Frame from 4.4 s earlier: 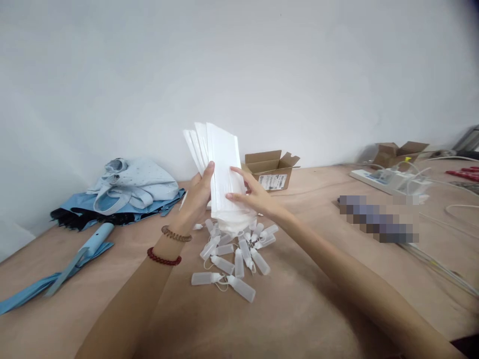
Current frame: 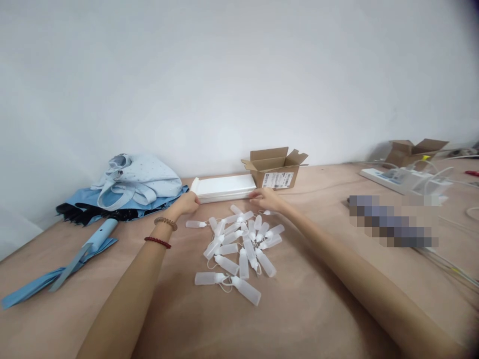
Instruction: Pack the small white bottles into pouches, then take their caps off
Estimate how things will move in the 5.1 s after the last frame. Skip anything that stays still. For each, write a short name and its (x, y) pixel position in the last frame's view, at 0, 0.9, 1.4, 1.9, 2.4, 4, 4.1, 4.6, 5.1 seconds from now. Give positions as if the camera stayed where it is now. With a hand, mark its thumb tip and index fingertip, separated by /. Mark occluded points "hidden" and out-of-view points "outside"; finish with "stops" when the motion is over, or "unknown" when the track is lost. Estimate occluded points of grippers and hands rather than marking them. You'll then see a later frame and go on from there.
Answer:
pile of small white bottles: (239, 246) (251, 245) (280, 217) (287, 208) (280, 209) (276, 211) stops
handful of small white bottles: hidden hidden hidden hidden hidden hidden (294, 205) (281, 201) (252, 245)
left hand: (196, 208)/(200, 210) (248, 273)/(242, 218) unknown
right hand: (252, 200)/(249, 198) (271, 288)/(266, 219) (294, 242)/(289, 201) (297, 230)/(297, 197) (298, 216)/(297, 203) unknown

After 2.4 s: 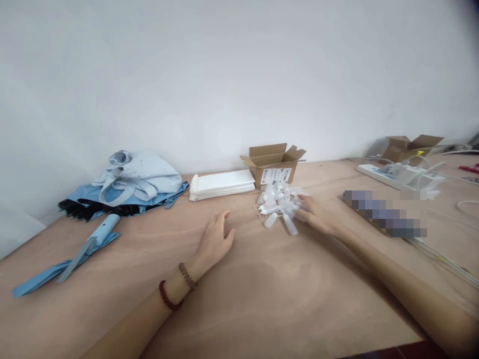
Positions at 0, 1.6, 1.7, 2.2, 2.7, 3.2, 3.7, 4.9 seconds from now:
handful of small white bottles: hidden hidden (292, 200) (279, 195) (251, 237) (256, 239) (254, 241) (251, 246)
left hand: (231, 230)/(231, 214) (236, 234)/(238, 215) (236, 234)/(238, 216) (239, 233)/(238, 215) (242, 241)/(245, 242) (246, 248)/(246, 250) (240, 241)/(235, 253) (245, 246)/(245, 250)

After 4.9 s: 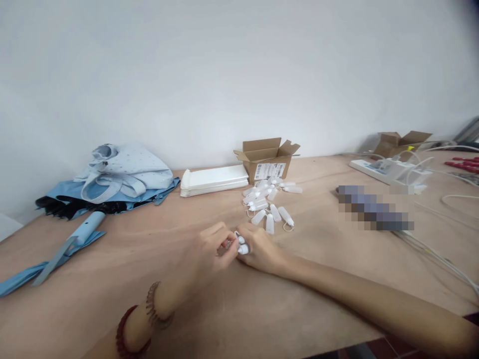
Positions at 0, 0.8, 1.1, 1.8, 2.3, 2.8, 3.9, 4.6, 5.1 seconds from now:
handful of small white bottles: (242, 243) (241, 241) (243, 237) (242, 236) (242, 237) (242, 239) (246, 238) (246, 234) (245, 250)
thin pale rubber band: hidden hidden hidden hidden hidden hidden (220, 233) (226, 219) (226, 219)
left hand: (235, 243)/(236, 248) (225, 237)/(222, 250) (232, 246)/(234, 242) (231, 241)/(231, 245) (232, 242)/(231, 245) (231, 243)/(228, 253) (223, 228)/(224, 228) (219, 200)/(214, 196) (240, 245)/(235, 254)
right hand: (239, 248)/(237, 246) (240, 247)/(233, 240) (242, 248)/(237, 240) (237, 250)/(238, 240) (237, 251)/(238, 239) (235, 252)/(237, 240) (237, 262)/(237, 240) (237, 256)/(241, 238) (245, 275)/(230, 230)

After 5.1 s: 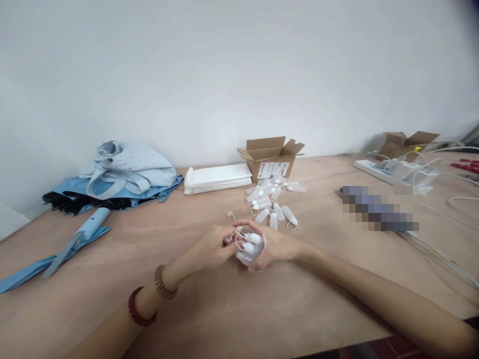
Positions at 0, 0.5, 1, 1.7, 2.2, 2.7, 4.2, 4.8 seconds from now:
handful of small white bottles: (250, 247) (249, 246) (250, 247) (254, 228) (251, 236) (250, 235) (243, 236) (243, 231)
bunch of small white bottle caps: hidden hidden hidden (217, 228) (234, 244) (233, 242) (223, 242) (217, 230)
left hand: (245, 242)/(240, 250) (244, 242)/(238, 251) (243, 238)/(238, 253) (227, 221)/(229, 228) (247, 243)/(250, 241) (244, 241)/(244, 242) (239, 235)/(232, 247) (238, 227)/(234, 233)
right hand: (250, 272)/(235, 227) (250, 271)/(236, 222) (252, 272)/(236, 222) (253, 242)/(248, 207) (250, 249)/(242, 214) (248, 246)/(244, 226) (245, 238)/(238, 223) (245, 237)/(239, 215)

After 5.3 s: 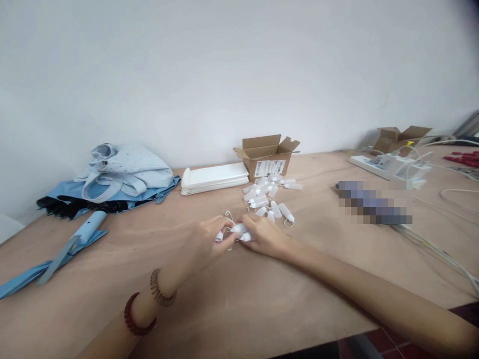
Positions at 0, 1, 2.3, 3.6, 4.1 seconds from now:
handful of small white bottles: (241, 232) (240, 232) (244, 221) (239, 228) (238, 230)
bunch of small white bottle caps: (219, 236) hidden (212, 235) (232, 253) (231, 254)
left hand: (237, 234)/(234, 235) (235, 224)/(231, 239) (225, 218)/(224, 236) (247, 233)/(243, 247) (248, 233)/(246, 248)
right hand: (242, 238)/(237, 225) (243, 237)/(240, 228) (246, 228)/(247, 221) (244, 230)/(238, 220) (244, 229)/(238, 220)

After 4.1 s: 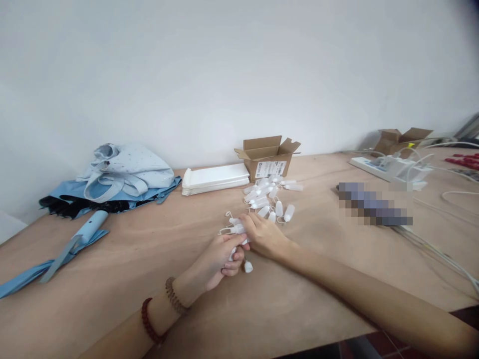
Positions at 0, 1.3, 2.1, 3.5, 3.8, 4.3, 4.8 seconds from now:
handful of small white bottles: (239, 230) (239, 201) (257, 198) (249, 208) (247, 213) (248, 210) (251, 210)
bunch of small white bottle caps: (232, 254) (205, 206) (195, 207) stops
left hand: (249, 234)/(246, 248) (210, 206)/(208, 207) (237, 229)/(238, 232) (240, 199)/(240, 205) (238, 199)/(238, 209) (225, 188)/(227, 190) (249, 212)/(246, 215)
right hand: (245, 230)/(239, 221) (238, 207)/(240, 201) (249, 206)/(253, 201) (247, 220)/(248, 216) (247, 225)/(245, 220) (248, 221)/(252, 220) (251, 221)/(252, 221)

